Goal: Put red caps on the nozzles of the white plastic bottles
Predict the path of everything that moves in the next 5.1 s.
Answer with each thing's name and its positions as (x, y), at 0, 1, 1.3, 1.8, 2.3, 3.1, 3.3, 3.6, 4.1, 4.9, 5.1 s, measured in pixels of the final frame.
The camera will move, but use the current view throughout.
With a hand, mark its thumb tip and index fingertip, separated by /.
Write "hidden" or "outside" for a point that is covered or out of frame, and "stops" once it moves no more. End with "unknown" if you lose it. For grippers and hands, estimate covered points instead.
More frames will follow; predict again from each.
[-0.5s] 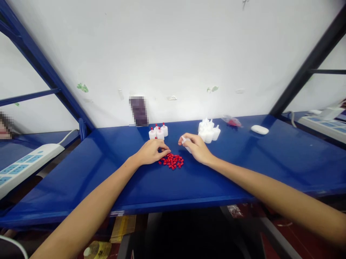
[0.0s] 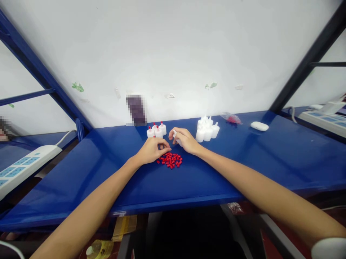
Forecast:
small white plastic bottle: (177, 138) (174, 141) (173, 141) (171, 144) (155, 139) hidden hidden hidden hidden hidden hidden
small white plastic bottle: hidden hidden hidden hidden hidden (176, 139) (175, 138) (175, 138) (176, 145) (172, 146) (155, 140)
small red nozzle cap: hidden hidden (169, 137) (165, 137) (153, 133) hidden hidden hidden hidden hidden hidden
small red nozzle cap: hidden hidden hidden hidden hidden hidden hidden (163, 153) (170, 140) (157, 136) (155, 135)
left hand: (172, 148)/(169, 150) (168, 139)/(170, 137) (162, 135)/(162, 131) (166, 139)/(166, 137) (153, 135)/(154, 134) (162, 150)/(164, 151) (162, 151)/(165, 152) (163, 151)/(165, 153) (167, 142)/(170, 135) (167, 141)/(171, 137) (154, 131)/(155, 125)

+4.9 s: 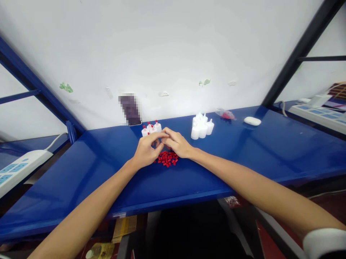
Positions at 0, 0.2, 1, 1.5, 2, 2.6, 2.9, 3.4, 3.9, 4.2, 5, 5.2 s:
small white plastic bottle: (167, 145) (150, 139) (150, 136) (150, 136) hidden hidden hidden hidden hidden hidden hidden hidden
small white plastic bottle: hidden hidden hidden hidden (169, 141) (166, 145) (163, 143) (156, 143) (154, 145) (154, 145) hidden hidden
left hand: (162, 140)/(166, 136) (149, 130)/(150, 124) (153, 143)/(152, 145) (158, 153)/(157, 154) (161, 141)/(159, 141) (164, 144)/(168, 142) (166, 142)/(167, 142) (158, 142)/(157, 141) (158, 154)/(160, 154) (159, 152)/(160, 154) (165, 145)/(167, 146) (166, 145)/(169, 145)
right hand: (163, 138)/(162, 140) (163, 134)/(161, 135) (167, 138)/(163, 138) (165, 137)/(165, 145) (168, 140)/(166, 144) (164, 142)/(162, 142) (165, 142)/(163, 139) (167, 134)/(164, 131) (168, 137)/(166, 142) (168, 138)/(164, 137) (166, 144)/(160, 139) (166, 142)/(161, 133)

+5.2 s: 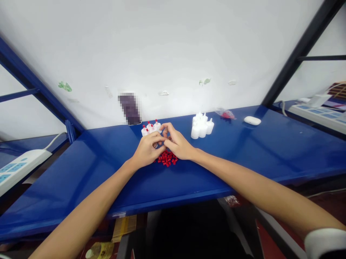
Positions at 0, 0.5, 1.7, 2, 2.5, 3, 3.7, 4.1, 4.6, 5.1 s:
small white plastic bottle: (161, 144) (153, 143) hidden hidden hidden hidden hidden hidden hidden hidden
small white plastic bottle: hidden hidden (209, 127) (209, 127) (212, 128) (204, 148) (171, 139) (168, 138) (168, 142) (166, 143)
small red nozzle cap: hidden hidden hidden hidden hidden hidden (155, 150) (160, 141) hidden hidden
left hand: (165, 144)/(168, 145) (151, 137)/(149, 137) (160, 147)/(161, 150) (160, 147)/(161, 149) (160, 148)/(161, 149) (153, 151)/(158, 153) (153, 152)/(156, 152) (158, 143)/(160, 142) (163, 143)/(165, 142) (162, 144)/(164, 144)
right hand: (165, 141)/(160, 133) (165, 136)/(164, 133) (214, 109)/(209, 103) (213, 117)/(213, 110) (214, 122)/(213, 117) (205, 143)/(198, 145) (166, 137)/(163, 139) (164, 137)/(165, 142) (163, 142)/(166, 148) (160, 143)/(165, 150)

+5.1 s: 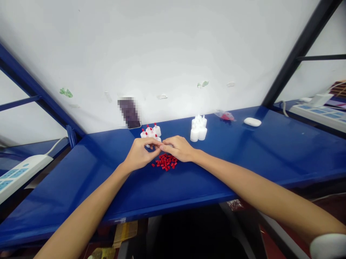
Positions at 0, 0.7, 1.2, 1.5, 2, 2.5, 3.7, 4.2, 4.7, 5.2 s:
small white plastic bottle: (165, 147) (163, 143) (156, 135) (157, 138) (157, 138) (157, 138) hidden hidden hidden hidden
small white plastic bottle: hidden hidden hidden hidden hidden hidden (167, 146) (157, 151) (159, 146) (159, 146)
left hand: (161, 148)/(163, 147) (162, 142)/(163, 141) (155, 131)/(154, 130) (152, 131)/(152, 133) (164, 151)/(164, 154) (172, 157)/(174, 157) (168, 146)/(167, 146) (157, 151)/(156, 150) (158, 145)/(159, 140) (157, 154)/(152, 159)
right hand: (159, 147)/(165, 153) (161, 141)/(160, 140) (166, 132)/(164, 134) (166, 135)/(164, 138) (167, 138)/(168, 145) (168, 137)/(168, 145) (165, 143)/(165, 149) (164, 142)/(162, 146) (164, 140)/(161, 140) (168, 142)/(165, 140)

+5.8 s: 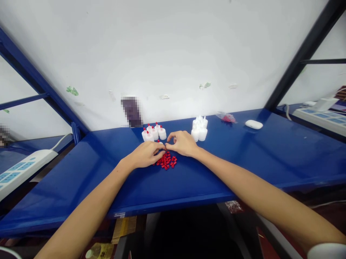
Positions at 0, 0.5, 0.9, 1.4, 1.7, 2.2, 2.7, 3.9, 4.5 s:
small white plastic bottle: hidden hidden hidden (174, 144) (174, 143) (174, 145) hidden (165, 147) (161, 144)
left hand: (164, 153)/(166, 155) (168, 153)/(169, 155) (169, 153)/(169, 155) (169, 153)/(170, 154) (169, 153)/(170, 154) (167, 143)/(168, 142) (168, 149)/(169, 149) (167, 147)/(170, 145) (163, 140)/(164, 138)
right hand: (166, 144)/(168, 143) (171, 138)/(172, 147) (166, 140)/(168, 148) (171, 136)/(169, 146) (172, 135)/(170, 144) (172, 138)/(171, 145) (172, 138)/(168, 144) (167, 145)/(164, 143) (165, 138)/(164, 135)

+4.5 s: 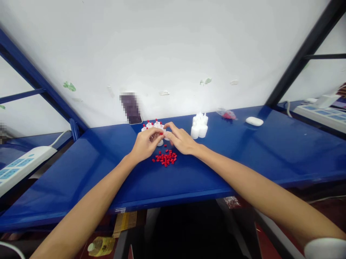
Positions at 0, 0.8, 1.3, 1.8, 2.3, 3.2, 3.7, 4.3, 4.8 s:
small white plastic bottle: (169, 136) (170, 137) (173, 142) (173, 142) (168, 141) (150, 136) hidden hidden hidden
small white plastic bottle: hidden hidden hidden hidden hidden hidden (214, 116) (207, 119) hidden
left hand: (163, 136)/(163, 135) (162, 140)/(165, 135) (166, 140)/(167, 137) (167, 142)/(169, 139) (168, 144)/(169, 141) (153, 130)/(153, 128) (156, 131)/(159, 127) (157, 133)/(160, 132) (157, 133)/(160, 134)
right hand: (165, 134)/(163, 132) (164, 139)/(163, 141) (166, 128)/(167, 140) (169, 136)/(166, 133) (167, 142)/(164, 137) (171, 129)/(168, 126) (216, 108)/(214, 105) (208, 116)/(203, 116) (202, 120)/(202, 118)

